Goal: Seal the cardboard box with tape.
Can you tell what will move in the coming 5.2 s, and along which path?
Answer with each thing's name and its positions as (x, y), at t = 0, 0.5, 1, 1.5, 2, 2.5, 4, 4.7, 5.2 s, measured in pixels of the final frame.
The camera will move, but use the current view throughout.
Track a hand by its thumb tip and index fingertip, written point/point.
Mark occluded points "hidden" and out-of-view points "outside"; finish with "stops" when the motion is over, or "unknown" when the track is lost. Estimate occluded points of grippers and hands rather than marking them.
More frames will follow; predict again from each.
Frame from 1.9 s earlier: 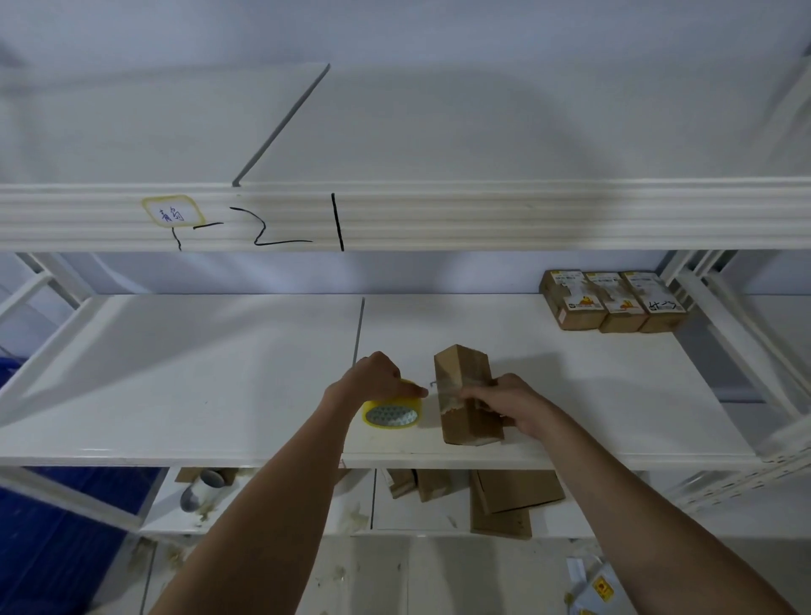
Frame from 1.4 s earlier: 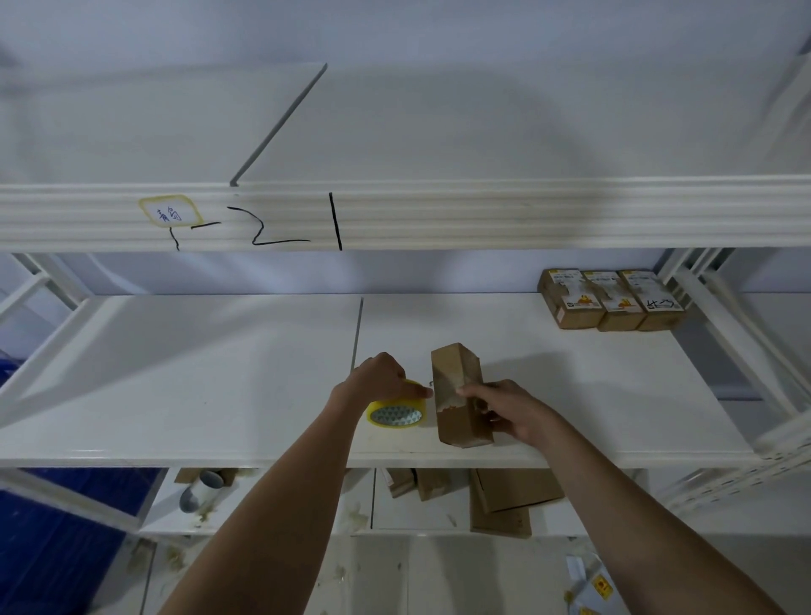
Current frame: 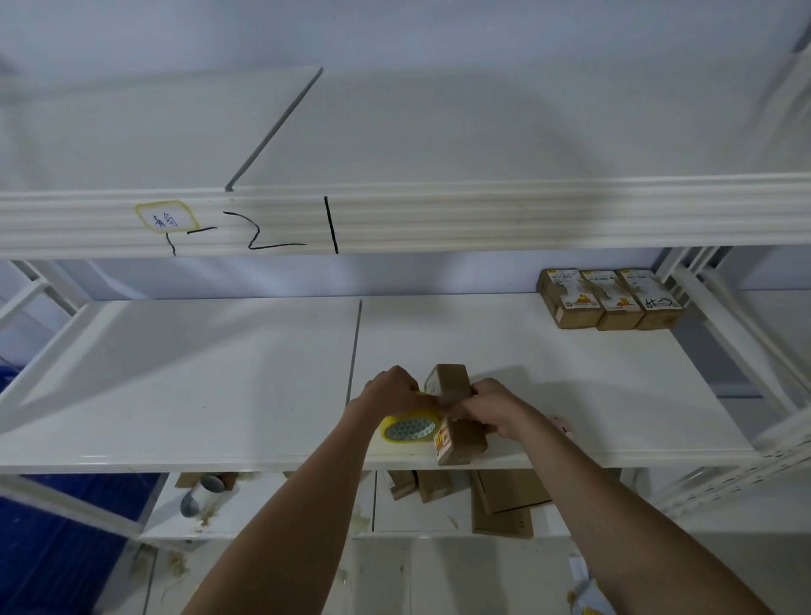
small cardboard box with label: (454, 413) (462, 406) (463, 395) (453, 390) (462, 384) (466, 386) (455, 398) (472, 398) (466, 384)
yellow tape roll: (411, 425) (415, 414) (391, 418) (395, 412) (406, 408) (408, 408) (396, 423) (411, 414) (382, 418)
left hand: (439, 398)/(413, 406) (427, 388)/(404, 399) (429, 393)/(396, 401) (434, 389)/(405, 388) (439, 382)/(414, 385) (424, 388)/(408, 393) (425, 397)/(407, 405) (421, 392)/(403, 403) (417, 390)/(387, 400)
right hand: (437, 414)/(447, 404) (450, 408)/(453, 398) (452, 400)/(457, 385) (455, 386)/(454, 380) (444, 385)/(457, 372) (452, 391)/(460, 377) (436, 376)/(446, 386) (449, 406)/(461, 391) (449, 386)/(460, 372)

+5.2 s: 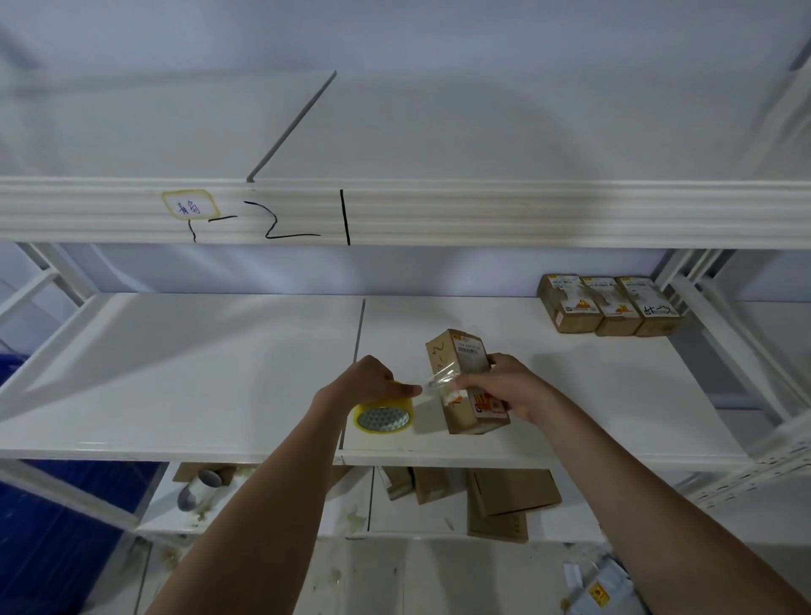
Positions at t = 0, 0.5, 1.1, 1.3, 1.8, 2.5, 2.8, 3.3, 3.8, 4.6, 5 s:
small cardboard box with label: (466, 382) (452, 375) (453, 391) (463, 383) (465, 381) (476, 374) (472, 375) (461, 373) (458, 380) (472, 395) (474, 410)
yellow tape roll: (383, 413) (402, 404) (401, 416) (416, 407) (397, 413) (408, 400) (400, 409) (405, 410) (395, 403) (384, 420) (391, 423)
left hand: (418, 387)/(388, 396) (430, 372)/(407, 386) (439, 385)/(410, 394) (429, 376)/(409, 391) (427, 382)/(397, 392) (428, 369)/(411, 388) (429, 376)/(399, 391) (434, 375)/(405, 390) (431, 377)/(405, 384) (419, 392)/(387, 402) (431, 403)/(396, 397)
right hand: (450, 383)/(460, 370) (451, 367)/(440, 369) (429, 386)/(446, 382) (447, 383)/(455, 377) (457, 383)/(462, 376) (469, 370)/(473, 368) (464, 373)/(469, 369) (467, 363)/(461, 360) (439, 375)/(447, 375) (458, 393)/(468, 390) (463, 405)/(480, 410)

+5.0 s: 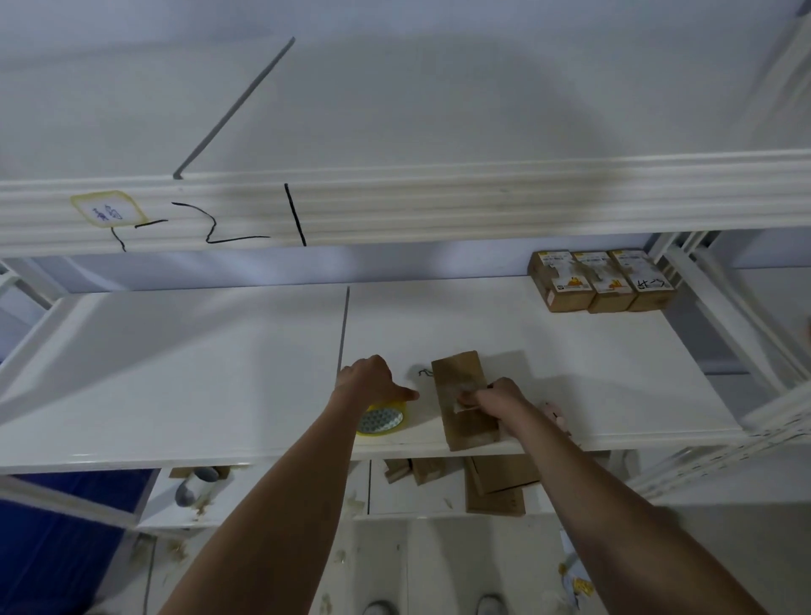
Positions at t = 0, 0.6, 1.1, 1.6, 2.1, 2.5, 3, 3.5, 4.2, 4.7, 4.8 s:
small pink box cutter: (553, 416) (553, 416) (540, 397) (527, 378) (440, 364) (447, 371) (444, 376) (439, 377) (439, 382) (446, 379) (446, 377)
left hand: (420, 395)/(384, 390) (424, 387)/(388, 385) (421, 387)/(392, 387) (416, 387)/(388, 387) (415, 387)/(383, 388) (411, 375)/(383, 398) (405, 377)/(387, 391) (405, 376)/(390, 392) (406, 376)/(390, 391) (407, 377)/(413, 386) (412, 379)/(409, 388)
right hand: (454, 395)/(472, 399) (460, 391)/(480, 397) (547, 398)/(543, 389) (531, 382)/(537, 386) (438, 360)/(436, 362) (440, 371)/(442, 371) (437, 375)/(433, 375) (429, 374)/(428, 373) (427, 385)/(422, 390) (450, 377)/(447, 385) (450, 376)/(447, 384)

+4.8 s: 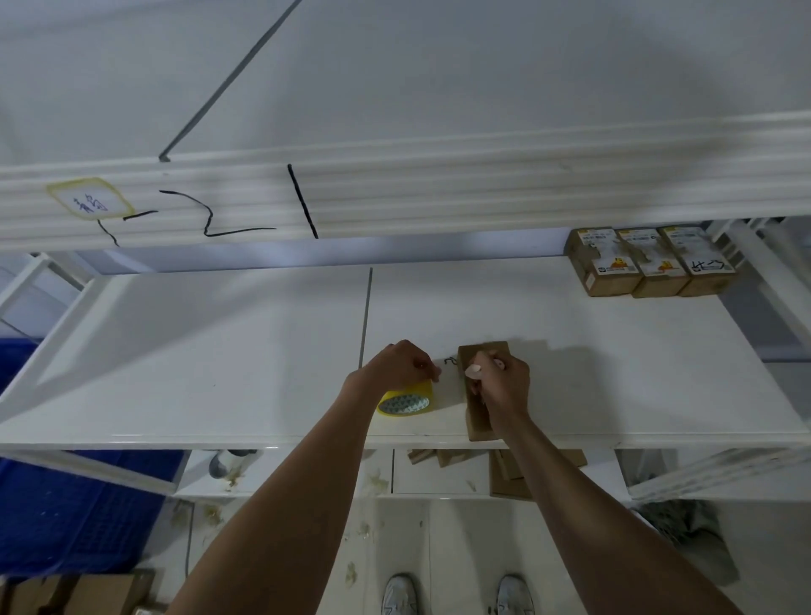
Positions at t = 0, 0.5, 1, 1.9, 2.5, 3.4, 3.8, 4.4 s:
yellow tape roll: (405, 399) (405, 407) (411, 420) (380, 421) (413, 442) (404, 454) (389, 475) (366, 508)
small pink box cutter: (475, 370) (471, 369) (471, 368) (494, 343) (573, 399) (583, 406) stops
left hand: (438, 369)/(435, 378) (440, 380)/(436, 384) (444, 384)/(437, 389) (384, 372)/(391, 373) (416, 385)/(418, 387) (414, 392)/(417, 396) (402, 439)/(402, 418) (390, 464)/(372, 462)
right hand: (479, 368)/(475, 376) (475, 361)/(465, 367) (472, 361)/(466, 366) (492, 341)/(489, 343) (572, 391)/(575, 401) (414, 396)/(419, 391) (410, 417)/(406, 418) (391, 445)/(390, 445)

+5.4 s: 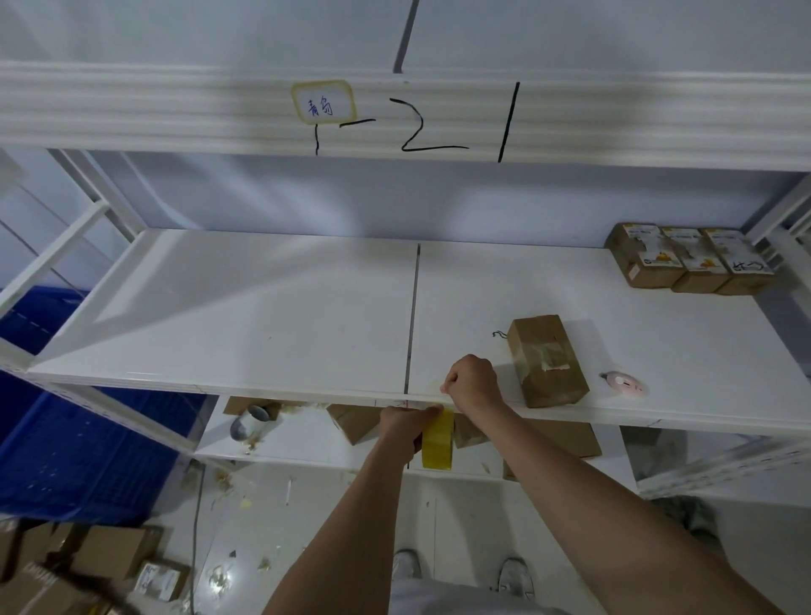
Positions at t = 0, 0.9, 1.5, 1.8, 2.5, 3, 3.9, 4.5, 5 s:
small cardboard box with label: (546, 360) (546, 360) (549, 361) (549, 360) (544, 361) (546, 360) (548, 358) (548, 324) (540, 327)
left hand: (443, 409)/(425, 415) (467, 348)/(464, 364) (526, 360)/(523, 366) (523, 363)/(523, 367) (516, 358)/(522, 374) (524, 368)/(529, 370) (524, 350)/(526, 368) (539, 308)/(514, 312) (531, 306)/(516, 322)
right hand: (445, 387)/(446, 389) (548, 320)/(550, 326) (556, 350)/(568, 356) (558, 351)/(568, 357) (557, 351)/(567, 354) (556, 352)/(563, 354) (563, 359)/(563, 355) (564, 299)/(552, 314) (552, 308)/(555, 319)

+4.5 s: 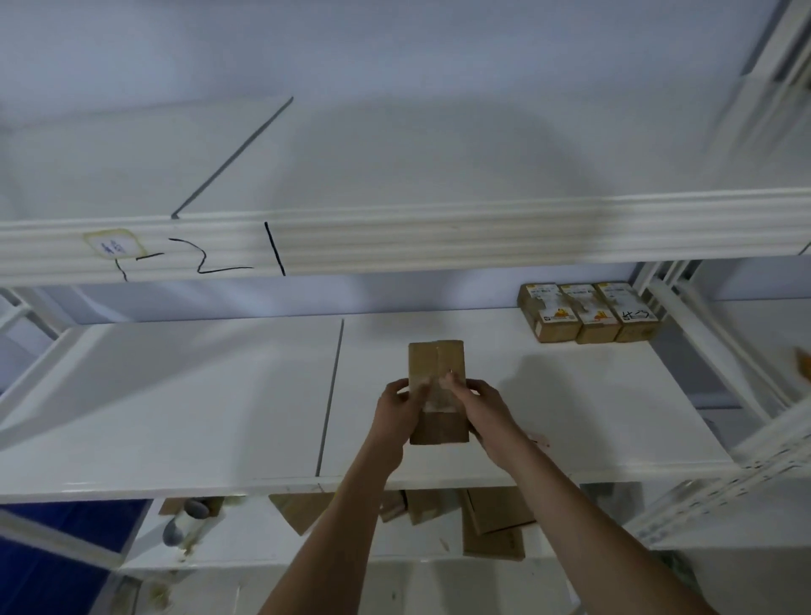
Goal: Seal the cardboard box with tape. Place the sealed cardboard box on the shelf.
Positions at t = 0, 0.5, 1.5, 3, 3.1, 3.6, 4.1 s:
small cardboard box with label: (437, 392) (429, 396) (427, 395) (278, 401) (261, 396) (154, 395) (55, 407)
left hand: (427, 377)/(413, 381) (418, 376)/(414, 391) (415, 370)/(418, 382) (255, 386)/(258, 376) (239, 390)/(239, 378) (134, 400)/(128, 389) (33, 423)/(37, 411)
right hand: (442, 367)/(448, 380) (435, 377)/(448, 385) (438, 363)/(444, 367) (300, 370)/(314, 384) (278, 372)/(294, 377) (165, 379)/(180, 372) (72, 394)/(109, 387)

